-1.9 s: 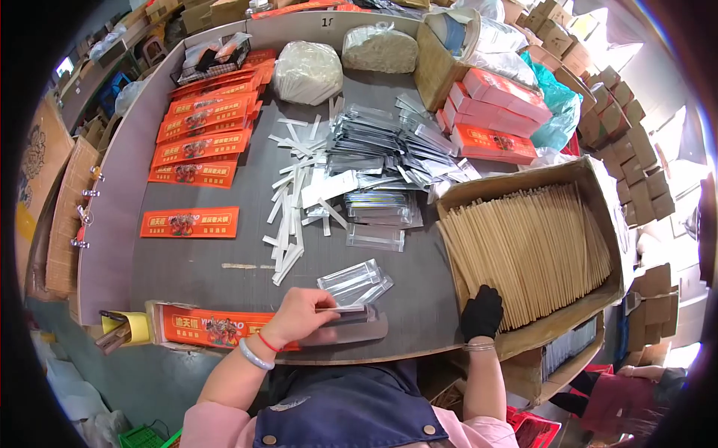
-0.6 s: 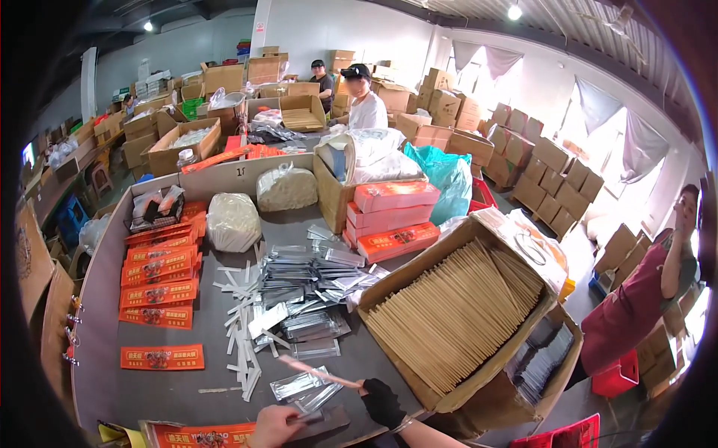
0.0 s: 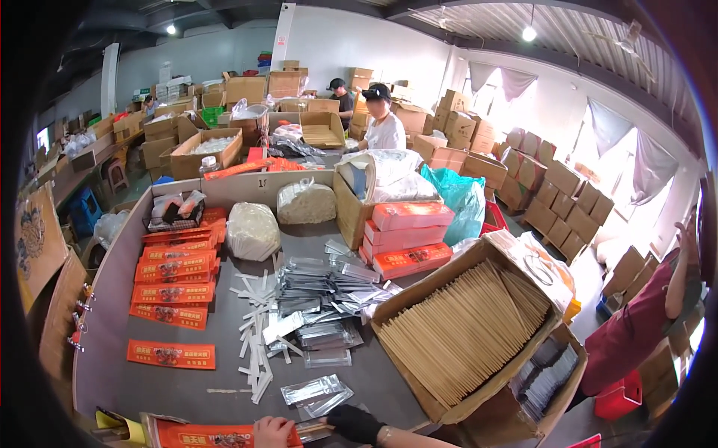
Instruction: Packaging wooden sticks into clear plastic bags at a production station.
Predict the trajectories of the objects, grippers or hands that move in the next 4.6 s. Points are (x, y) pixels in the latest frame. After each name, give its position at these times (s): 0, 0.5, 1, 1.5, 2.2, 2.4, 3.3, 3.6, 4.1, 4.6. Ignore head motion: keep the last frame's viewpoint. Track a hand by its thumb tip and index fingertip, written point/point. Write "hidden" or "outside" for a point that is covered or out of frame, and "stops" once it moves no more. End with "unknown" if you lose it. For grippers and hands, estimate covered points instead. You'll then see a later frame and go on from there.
flat metal guide blade: (314, 431) (322, 423) (330, 415) (304, 439) (330, 428) (330, 428) (330, 428) (330, 428) (330, 428) (370, 413)
red printed paper sleeve: (227, 437) (219, 406) (212, 364) stops
pair of wooden chopsticks: hidden hidden hidden hidden hidden hidden (362, 379) (341, 429) hidden hidden
clear plastic packet: hidden hidden hidden hidden hidden hidden (318, 398) (319, 429) hidden hidden
left hand: outside/(291, 423) outside/(299, 429) (243, 415)/(236, 399) (285, 439)/(253, 414) (246, 375)/(245, 374) (242, 375)/(241, 374) (314, 405)/(308, 398) (295, 444)/(286, 420) (296, 441)/(292, 418) (259, 417)/(263, 409)
right hand: (333, 428)/(329, 421) (321, 443)/(315, 416) (354, 430)/(359, 408) outside/(316, 427) (419, 393)/(427, 388) (413, 387)/(415, 385) (404, 395)/(400, 388) (378, 424)/(370, 415) (313, 428)/(314, 417) (332, 425)/(334, 401)

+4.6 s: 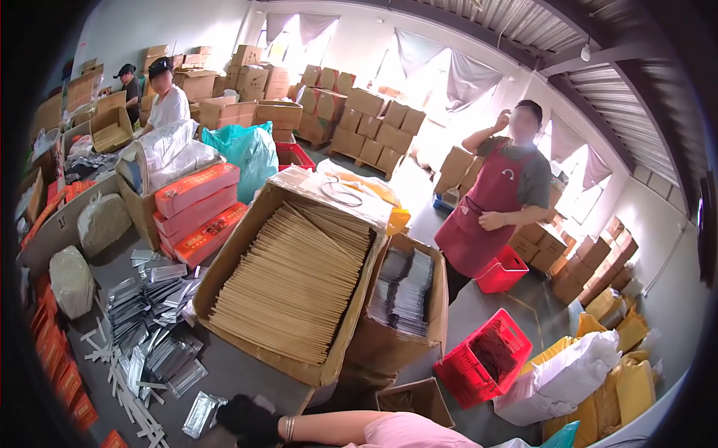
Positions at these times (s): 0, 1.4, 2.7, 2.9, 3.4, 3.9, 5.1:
flat metal guide blade: (254, 414) outside outside outside outside (220, 445) outside
pair of wooden chopsticks: hidden hidden hidden (237, 359) outside hidden hidden
clear plastic packet: hidden (204, 419) (198, 424) outside outside hidden hidden
left hand: outside outside (217, 445)/(207, 441) outside outside outside (165, 445)/(163, 447)
right hand: (242, 442)/(223, 421) (249, 415)/(240, 396) (287, 357)/(288, 352) (276, 367)/(275, 363) (247, 430)/(237, 424) (254, 444)/(233, 420) (290, 349)/(293, 343)

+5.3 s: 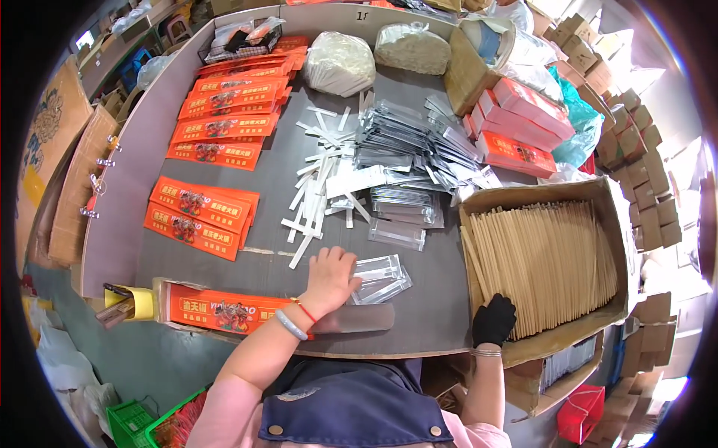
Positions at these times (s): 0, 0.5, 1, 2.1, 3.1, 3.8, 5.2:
flat metal guide blade: (355, 319) (355, 319) (355, 319) (342, 327) (359, 320) (359, 320) (365, 310)
red printed paper sleeve: (238, 312) (238, 312) (257, 317) (194, 212) (194, 212) (194, 212) hidden
red printed paper sleeve: hidden hidden hidden (238, 314) (190, 195) stops
pair of wooden chopsticks: (476, 267) (408, 290) (360, 314) hidden hidden hidden hidden
pair of wooden chopsticks: hidden hidden hidden hidden (465, 268) (387, 296) hidden
clear plastic packet: (372, 271) (354, 317) (361, 321) hidden hidden hidden hidden
clear plastic packet: hidden hidden hidden (369, 275) (372, 277) (359, 311) hidden
left hand: (352, 276)/(350, 267) (336, 326)/(333, 309) (330, 335)/(334, 299) (314, 321)/(282, 282) (356, 281)/(353, 267) (342, 308)/(340, 298) (310, 320)/(287, 281)
right hand: (487, 306)/(494, 305) (450, 310)/(449, 302) (392, 316)/(395, 304) (349, 343)/(357, 311) (482, 307)/(486, 307) (429, 319)/(425, 310) (382, 333)/(400, 303)

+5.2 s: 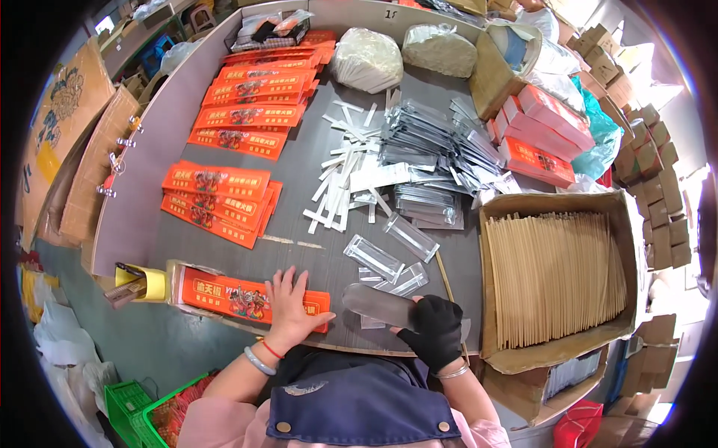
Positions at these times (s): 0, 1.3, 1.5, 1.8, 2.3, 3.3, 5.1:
flat metal guide blade: (381, 305) (377, 318) (377, 318) (377, 318) (377, 318) (395, 311) (380, 319)
red printed paper sleeve: (252, 301) (249, 297) (249, 297) (249, 297) (249, 297) (264, 292) (208, 217)
clear plastic packet: (374, 258) (380, 260) (378, 260) (375, 261) (364, 314) hidden hidden
left hand: (324, 311)/(306, 271) (361, 259)/(363, 252) (364, 261)/(368, 247) (364, 267)/(360, 250) (348, 320)/(346, 301) (330, 314)/(346, 301) (326, 312)/(305, 275)
right hand: (396, 330)/(416, 301) (485, 305)/(493, 305) (485, 306)/(492, 306) (484, 306)/(491, 306) (458, 306)/(458, 298) (382, 324)/(391, 299) (378, 334)/(386, 305)

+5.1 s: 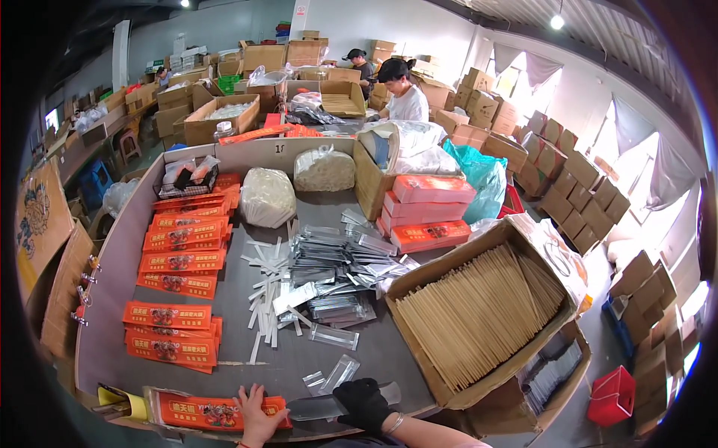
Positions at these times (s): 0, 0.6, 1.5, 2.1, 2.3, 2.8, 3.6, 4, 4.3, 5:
flat metal guide blade: (331, 404) (328, 405) (328, 405) (328, 405) (328, 405) (328, 405) (328, 405) (328, 405) (328, 405) (338, 379)
red printed paper sleeve: (221, 413) (220, 413) (220, 413) (220, 413) (220, 413) (220, 413) (220, 413) (220, 410) (238, 418) (176, 341)
pair of wooden chopsticks: hidden hidden hidden hidden hidden (369, 356) (350, 377) (340, 404) (326, 404) hidden
clear plastic packet: (340, 373) (328, 381) (329, 357) (326, 389) (323, 405) (324, 405) (320, 407) (316, 405) hidden hidden
left hand: (289, 415)/(261, 389) (266, 354)/(255, 343) (323, 369)/(316, 357) (320, 398)/(312, 388) (311, 412)/(307, 405) (310, 413)/(307, 407) (297, 417)/(292, 409) (292, 428)/(282, 400) (307, 429)/(300, 400) (234, 368)/(236, 359)
right hand: (338, 419)/(335, 394) (332, 382)/(330, 361) (431, 371)/(442, 367) (431, 371)/(436, 366) (430, 372)/(435, 369) (410, 375)/(409, 369) (390, 391)/(392, 386) (382, 401)/(378, 393) (348, 406)/(344, 394) (360, 401)/(366, 375)

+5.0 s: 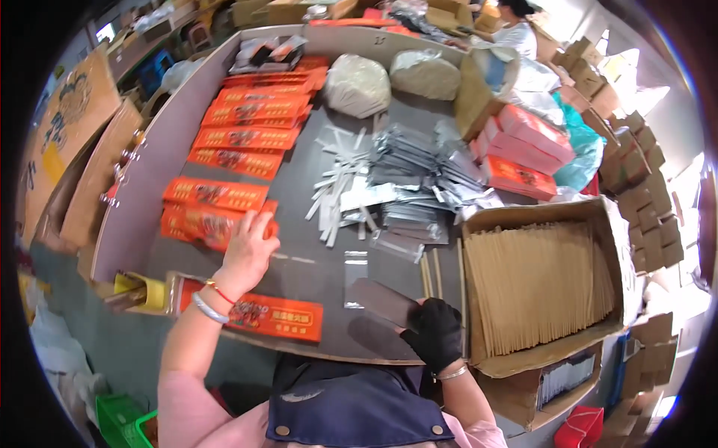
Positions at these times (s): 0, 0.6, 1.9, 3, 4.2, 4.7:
flat metal guide blade: (387, 302) (344, 329) (369, 329) stops
pair of wooden chopsticks: (429, 291) (429, 291) (450, 291) (460, 258) (369, 301) (362, 326)
clear plastic packet: (356, 278) (356, 278) (363, 262) (362, 325) (355, 325) hidden
left hand: (277, 265)/(282, 255) (322, 326)/(298, 291) (356, 279)/(348, 266) (344, 321)/(342, 316) (328, 321)/(325, 318) (328, 337)/(330, 306)
right hand: (399, 332)/(417, 307) (347, 350)/(358, 321) (445, 321)/(452, 319) (437, 305)/(432, 302) (406, 327)/(410, 312) (376, 328)/(375, 317)

